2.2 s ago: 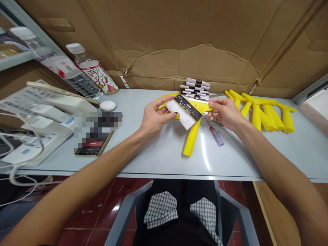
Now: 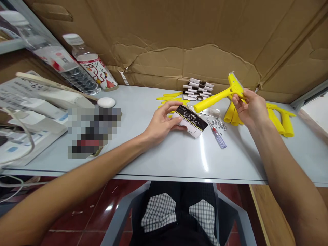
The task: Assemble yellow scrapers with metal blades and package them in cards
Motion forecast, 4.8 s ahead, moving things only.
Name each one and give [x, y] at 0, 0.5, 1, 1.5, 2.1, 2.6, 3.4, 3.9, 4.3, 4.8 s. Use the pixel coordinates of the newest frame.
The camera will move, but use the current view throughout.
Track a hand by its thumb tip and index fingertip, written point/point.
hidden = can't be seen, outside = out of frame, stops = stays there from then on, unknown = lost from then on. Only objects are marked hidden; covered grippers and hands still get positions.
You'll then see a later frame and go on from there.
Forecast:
black and white packaging card: [190, 120] [190, 117] [194, 124] [191, 122] [186, 120] [187, 111] [191, 120] [193, 117] stops
assembled yellow scraper: [219, 96] [213, 102] [203, 111] [188, 124] [177, 143] [189, 140] [196, 146] [194, 141] stops
left hand: [186, 118]/[183, 106] [182, 110]/[180, 110] [189, 116]/[184, 119] [191, 126]/[185, 116] [190, 123]/[180, 108] [186, 115]/[179, 106] [187, 118]/[186, 117] [188, 124]/[189, 113] [183, 124]/[183, 125] [208, 140]/[199, 134]
right hand: [241, 89]/[244, 90] [234, 93]/[237, 93] [224, 96]/[226, 97] [210, 104]/[213, 105] [199, 116]/[198, 114] [198, 116]/[203, 103] [194, 140]/[189, 131] [193, 132]/[192, 127] [209, 118]/[207, 118] [208, 126]/[205, 127]

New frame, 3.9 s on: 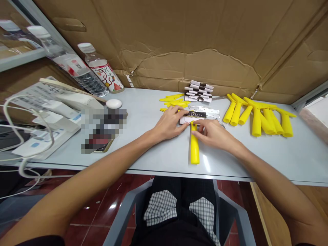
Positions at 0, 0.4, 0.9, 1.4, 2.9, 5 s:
black and white packaging card: [193, 118] [194, 118] [193, 118] [193, 118] [194, 119] [149, 93]
assembled yellow scraper: [194, 140] [194, 139] [194, 139] [191, 138] [191, 141] [142, 112]
left hand: [188, 124]/[190, 114] [184, 124]/[184, 125] [207, 139]/[199, 133] [182, 131]/[180, 123] [198, 130]/[191, 122] [153, 91]/[151, 89]
right hand: [193, 131]/[192, 127] [208, 119]/[207, 118] [208, 126]/[205, 127] [206, 134]/[198, 123] [198, 148]/[198, 134] [207, 145]/[201, 137]

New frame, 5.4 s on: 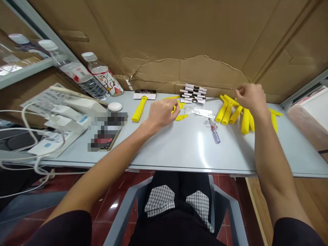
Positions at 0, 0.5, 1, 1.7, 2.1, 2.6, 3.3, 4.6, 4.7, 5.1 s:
yellow scraper handle: [245, 120] [247, 120] [241, 109] [188, 137] [190, 136] [192, 136] [193, 136] [193, 140] stops
left hand: [176, 107]/[176, 109] [179, 117]/[179, 119] [182, 118]/[183, 120] [187, 120]/[187, 116] [188, 125]/[189, 114] [185, 119]/[189, 112] [188, 118]/[192, 120] [190, 122]/[192, 124] stops
right hand: [238, 92]/[237, 93] [242, 110]/[251, 107] [237, 104]/[248, 93] [201, 122]/[208, 121] [209, 134]/[216, 131] [184, 133]/[190, 138] [213, 130]/[219, 129] [206, 114]/[205, 117] [202, 118]/[200, 119] [205, 115]/[204, 114]

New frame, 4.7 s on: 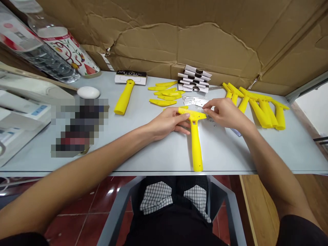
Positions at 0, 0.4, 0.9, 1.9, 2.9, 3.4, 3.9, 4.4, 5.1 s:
yellow scraper handle: [195, 138] [195, 138] [195, 140] [192, 151] [192, 151] [193, 152] [194, 151] [195, 150] [192, 150]
metal scraper blade: [201, 104] [202, 105] [202, 92] [204, 118] [201, 120] [198, 120] [197, 119] [196, 118] [196, 116]
left hand: [192, 116]/[194, 119] [191, 116]/[195, 119] [193, 116]/[195, 119] [200, 127]/[194, 132] [200, 126]/[192, 130] [199, 128]/[191, 135] [198, 126]/[191, 133] [195, 119]/[193, 128] [196, 122]/[190, 126]
right hand: [206, 111]/[202, 112] [208, 107]/[205, 106] [206, 96]/[207, 97] [199, 123]/[201, 119] [198, 120]/[194, 116] [197, 122]/[193, 119] [195, 119]/[192, 116] [195, 119]/[194, 118] [192, 117]/[191, 116]

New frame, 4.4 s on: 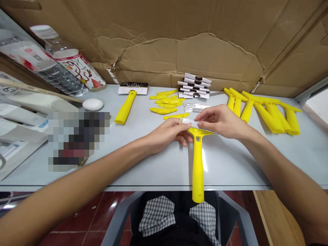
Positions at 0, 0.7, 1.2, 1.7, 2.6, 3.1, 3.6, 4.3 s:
yellow scraper handle: [198, 161] [194, 160] [191, 158] [187, 160] [191, 151] [193, 151] [196, 147] [194, 145]
metal scraper blade: [194, 124] [192, 122] [191, 120] [189, 121] [191, 117] [191, 116] [193, 115] [192, 113]
left hand: [197, 125]/[195, 135] [197, 128]/[191, 133] [196, 125]/[191, 127] [190, 122]/[189, 127] [186, 117]/[186, 120] [184, 119]/[185, 121] [181, 115]/[185, 114] [179, 112]/[182, 112]
right hand: [196, 126]/[195, 124] [193, 123]/[192, 122] [193, 123]/[193, 122] [191, 124]/[192, 124] [198, 122]/[200, 119] [201, 122]/[199, 117] [199, 118]/[202, 112] [199, 115]/[203, 111]

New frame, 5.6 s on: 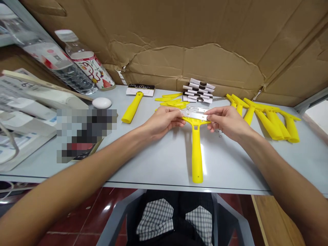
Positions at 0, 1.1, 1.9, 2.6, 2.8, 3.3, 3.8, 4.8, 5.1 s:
yellow scraper handle: [196, 148] [202, 141] [200, 146] [201, 147] [200, 148] stops
yellow blade clamp plate: hidden [178, 110] [194, 110] [198, 118] [197, 119] stops
left hand: [185, 116]/[186, 117] [171, 112]/[177, 110] [185, 106]/[181, 108] [189, 115]/[183, 113] [188, 117]/[181, 110] [188, 117]/[180, 110] [190, 117]/[190, 121] [189, 116]/[192, 117] [187, 119]/[191, 121]
right hand: [204, 120]/[203, 116] [209, 116]/[209, 113] [207, 118]/[205, 116] [207, 119]/[205, 114] [206, 119]/[207, 117] stops

